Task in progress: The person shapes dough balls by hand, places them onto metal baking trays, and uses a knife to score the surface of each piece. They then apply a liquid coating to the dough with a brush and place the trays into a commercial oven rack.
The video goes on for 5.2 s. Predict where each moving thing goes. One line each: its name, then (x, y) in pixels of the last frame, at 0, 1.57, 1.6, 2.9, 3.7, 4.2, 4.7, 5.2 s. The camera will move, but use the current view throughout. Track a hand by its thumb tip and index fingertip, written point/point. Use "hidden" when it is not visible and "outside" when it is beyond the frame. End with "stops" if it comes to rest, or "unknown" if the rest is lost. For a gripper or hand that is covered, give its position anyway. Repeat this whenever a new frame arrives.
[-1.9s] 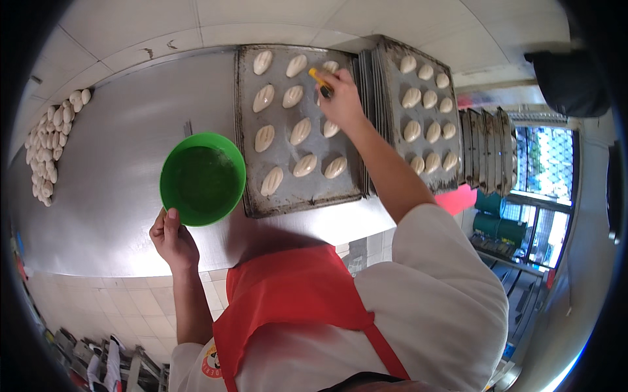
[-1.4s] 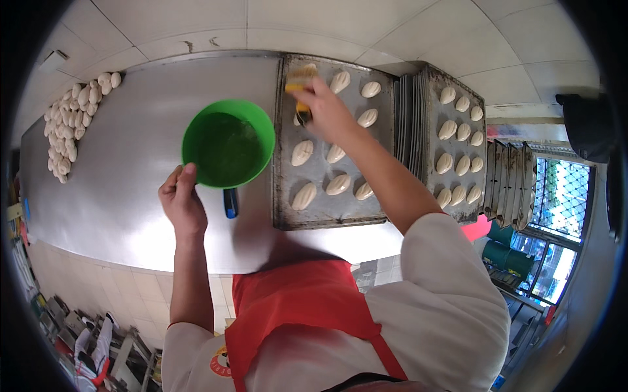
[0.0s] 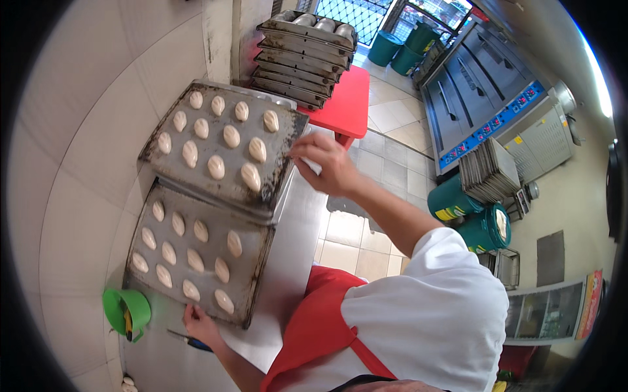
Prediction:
metal baking tray of scored dough: (194, 255) (196, 240) (196, 239) (196, 243) (189, 242) (178, 284) (184, 358) outside
metal baking tray of scored dough with burnt edge: (222, 143) (232, 135) (232, 135) (232, 135) (232, 135) (232, 135) (216, 157) (228, 172)
left hand: (195, 308)/(188, 304) (195, 290)/(187, 291) (196, 289)/(188, 290) (216, 326)/(210, 325) (155, 273)/(164, 265) (156, 343)/(159, 321) outside (281, 391)/(241, 384)
right hand: (299, 160)/(292, 153) (267, 247)/(258, 246) (265, 245)/(257, 243) (264, 247)/(262, 249) (258, 247)/(260, 252) (296, 115)/(288, 121) (240, 105)/(241, 104) (286, 134)/(261, 128)

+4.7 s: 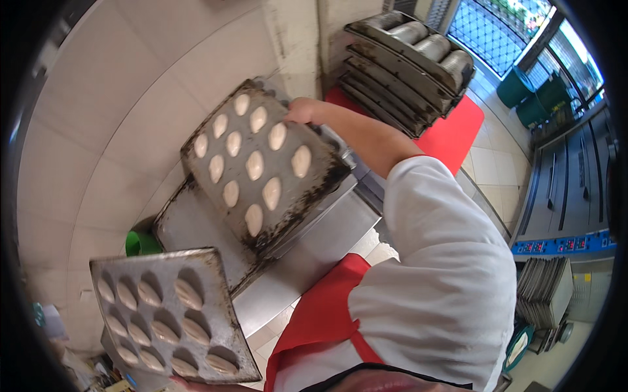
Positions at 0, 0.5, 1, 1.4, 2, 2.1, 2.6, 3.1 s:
metal baking tray of scored dough: (162, 316) (122, 347) (102, 378) (297, 365) (486, 76) (481, 80) (470, 104) (504, 242)
metal baking tray of scored dough with burnt edge: (257, 165) (239, 203) (390, 248) (522, 201) (548, 202) (548, 204) (533, 181) (493, 152)
left hand: (164, 366)/(162, 354) (183, 377)/(171, 358) outside outside (498, 163)/(468, 125) (484, 162)/(455, 125) (491, 235)/(461, 195) (534, 265)/(515, 257)
right hand: (286, 121)/(292, 117) (292, 194)/(270, 178) (456, 300)/(452, 290) (531, 258)/(530, 248) (546, 244)/(545, 229) (545, 244)/(545, 232) (538, 223)/(537, 208) (526, 181)/(521, 174)

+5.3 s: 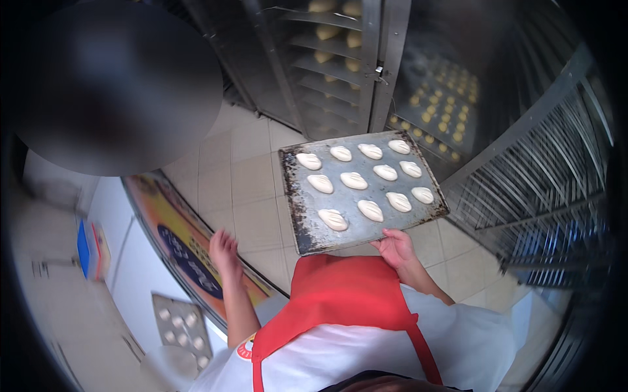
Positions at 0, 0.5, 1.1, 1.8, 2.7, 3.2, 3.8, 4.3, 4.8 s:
metal baking tray of scored dough: (182, 331) (182, 331) (182, 331) (182, 331) (182, 331) (182, 331) (182, 331) (160, 368) (153, 363)
metal baking tray of scored dough with burnt edge: (361, 188) (360, 274) (277, 381) (275, 390) (326, 41) outside hidden hidden hidden
metal-framed glass cabinet door: (446, 88) (380, 89) (391, 125) (427, 163) hidden hidden hidden hidden hidden
left hand: (222, 242)/(224, 239) (314, 126)/(319, 128) (333, 154)/(338, 160) (362, 156)/(371, 138) (329, 180)/(349, 178) (318, 169)/(324, 165) (257, 284)/(256, 281) outside outside
right hand: (390, 239)/(380, 224) (337, 312)/(349, 298) (216, 342)/(237, 361) (203, 333)/(221, 358) (217, 148)/(250, 104) outside (341, 147)/(340, 146) (203, 346)/(211, 349) (181, 371)/(184, 370)

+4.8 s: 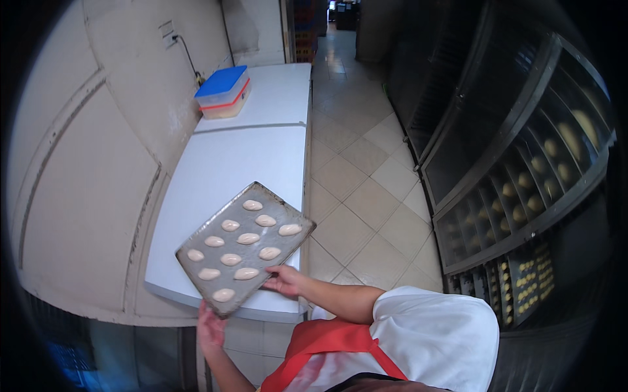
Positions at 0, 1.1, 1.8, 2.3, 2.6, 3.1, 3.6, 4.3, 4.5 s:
metal baking tray of scored dough: (243, 245) (480, 199) (584, 206) (580, 185) (580, 185) (578, 198) (576, 186) stops
metal-framed glass cabinet door: hidden hidden hidden (511, 391) hidden hidden hidden (548, 254) (544, 229)
left hand: (208, 312)/(203, 301) (360, 113)/(392, 108) (473, 245)/(474, 255) (361, 235)/(357, 235) (541, 201)/(539, 195) (572, 184)/(574, 186) (559, 203)/(560, 206) (308, 201)/(308, 200) (335, 198)/(336, 197)
right hand: (262, 268)/(259, 266) (404, 258)/(424, 235) (584, 214)/(582, 213) unknown

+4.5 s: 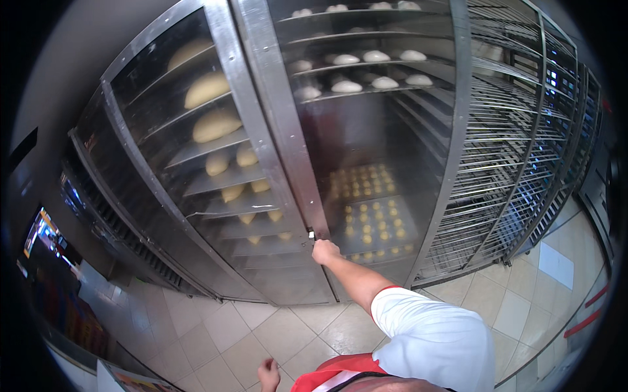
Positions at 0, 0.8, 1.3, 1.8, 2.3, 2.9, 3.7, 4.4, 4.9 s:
metal-framed glass cabinet door: (373, 137) (448, 158) hidden hidden hidden hidden hidden hidden hidden
left hand: (275, 361)/(273, 359) (546, 277)/(545, 269) (589, 255)/(586, 258) (604, 252)/(602, 253) unknown
right hand: (314, 248)/(320, 250) (590, 268)/(581, 251) (553, 361)/(554, 363) (574, 325)/(571, 332) unknown

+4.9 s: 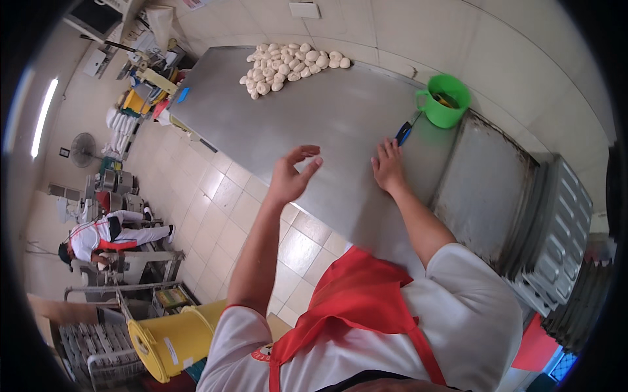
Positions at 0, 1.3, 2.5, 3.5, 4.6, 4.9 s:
small dough piece: hidden hidden hidden hidden (348, 178) (433, 135)
small dough piece: hidden hidden hidden hidden (305, 157) (341, 162)
left hand: (320, 160)/(317, 150) (284, 147)/(286, 142) (301, 154)/(309, 146) (304, 155)/(312, 141) (303, 162)/(311, 152) (344, 157)/(350, 157)
right hand: (374, 158)/(378, 145) (355, 180)/(359, 179) (345, 179)/(350, 176) (341, 181)/(348, 170) (348, 188)/(353, 172) (420, 143)/(439, 135)

